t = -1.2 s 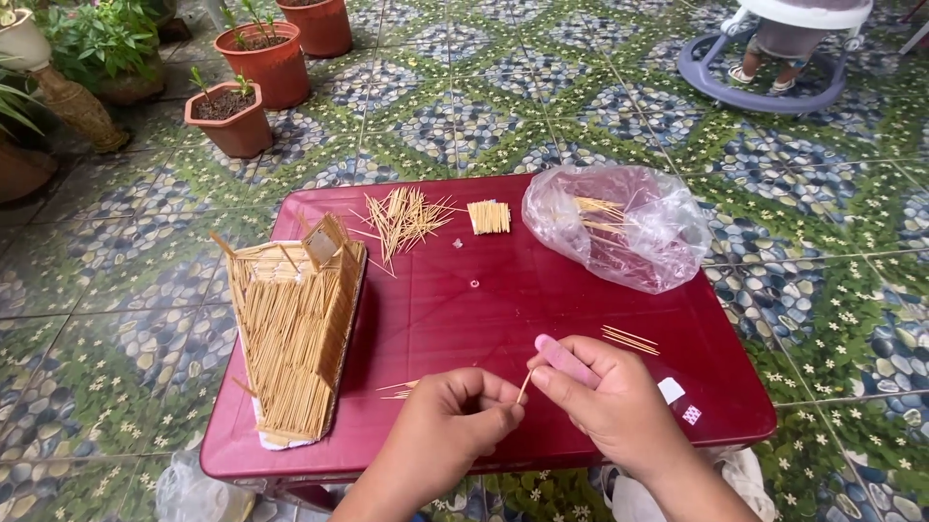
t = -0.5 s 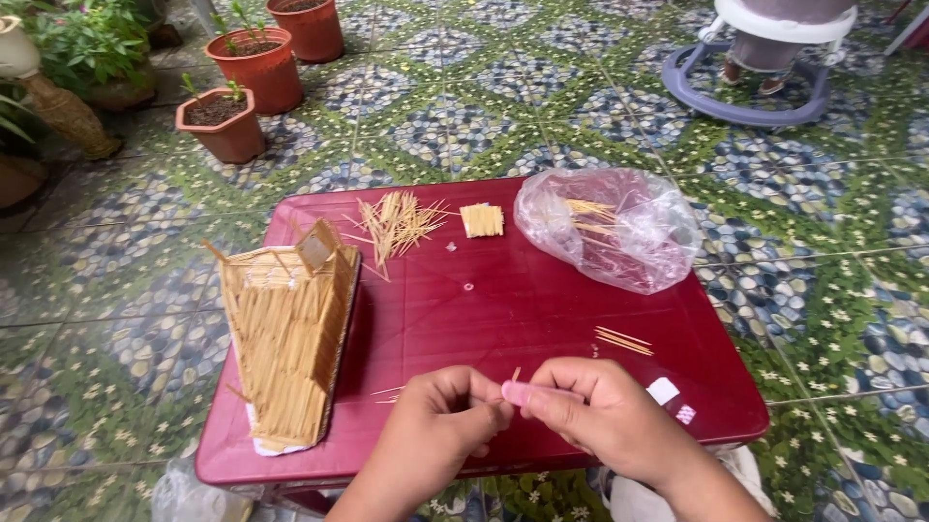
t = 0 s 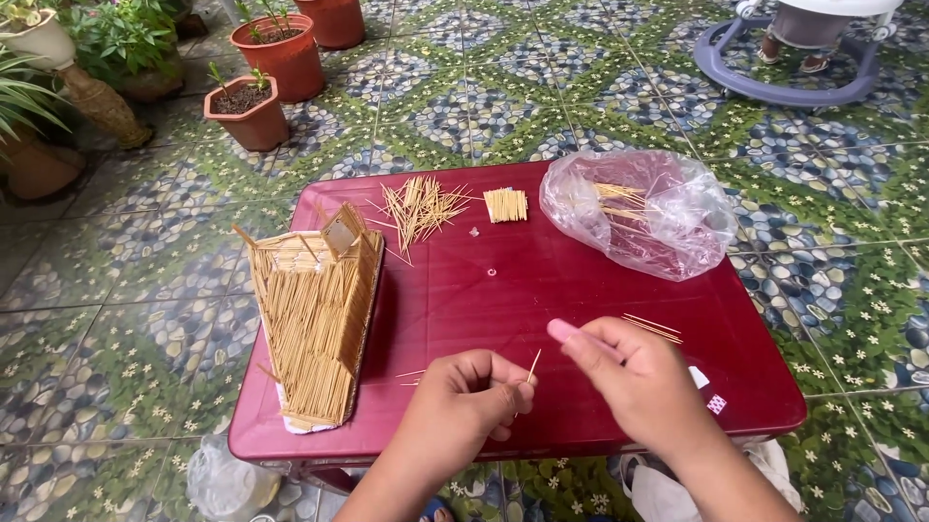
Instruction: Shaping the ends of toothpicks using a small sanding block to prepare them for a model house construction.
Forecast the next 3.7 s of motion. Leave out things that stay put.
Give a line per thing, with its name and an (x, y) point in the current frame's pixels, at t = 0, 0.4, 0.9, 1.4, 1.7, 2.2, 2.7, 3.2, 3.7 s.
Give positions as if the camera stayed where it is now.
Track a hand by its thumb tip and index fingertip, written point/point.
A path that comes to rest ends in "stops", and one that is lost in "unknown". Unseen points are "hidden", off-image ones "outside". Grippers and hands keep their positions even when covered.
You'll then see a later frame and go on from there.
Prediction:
pink sanding file: (581, 341) (588, 335) (595, 329) (592, 330) (599, 320) (630, 305) (607, 314) stops
wooden toothpick: (531, 368) (535, 368) (529, 368) (527, 366) (476, 277) hidden hidden hidden hidden
left hand: (526, 388)/(531, 393) (531, 383)/(535, 393) (533, 376)/(540, 380) (526, 377)/(540, 378) (474, 283)/(466, 292) (438, 284)/(442, 304) (458, 366)/(446, 374) (448, 366)/(442, 371) (449, 359)/(438, 371)
right hand: (561, 337)/(577, 381) (568, 333)/(578, 372) (586, 318)/(574, 348) (583, 318)/(567, 342) (590, 308)/(585, 347) (621, 293)/(617, 337) (597, 304)/(594, 343) (595, 313)/(589, 343) (594, 311)/(587, 342)

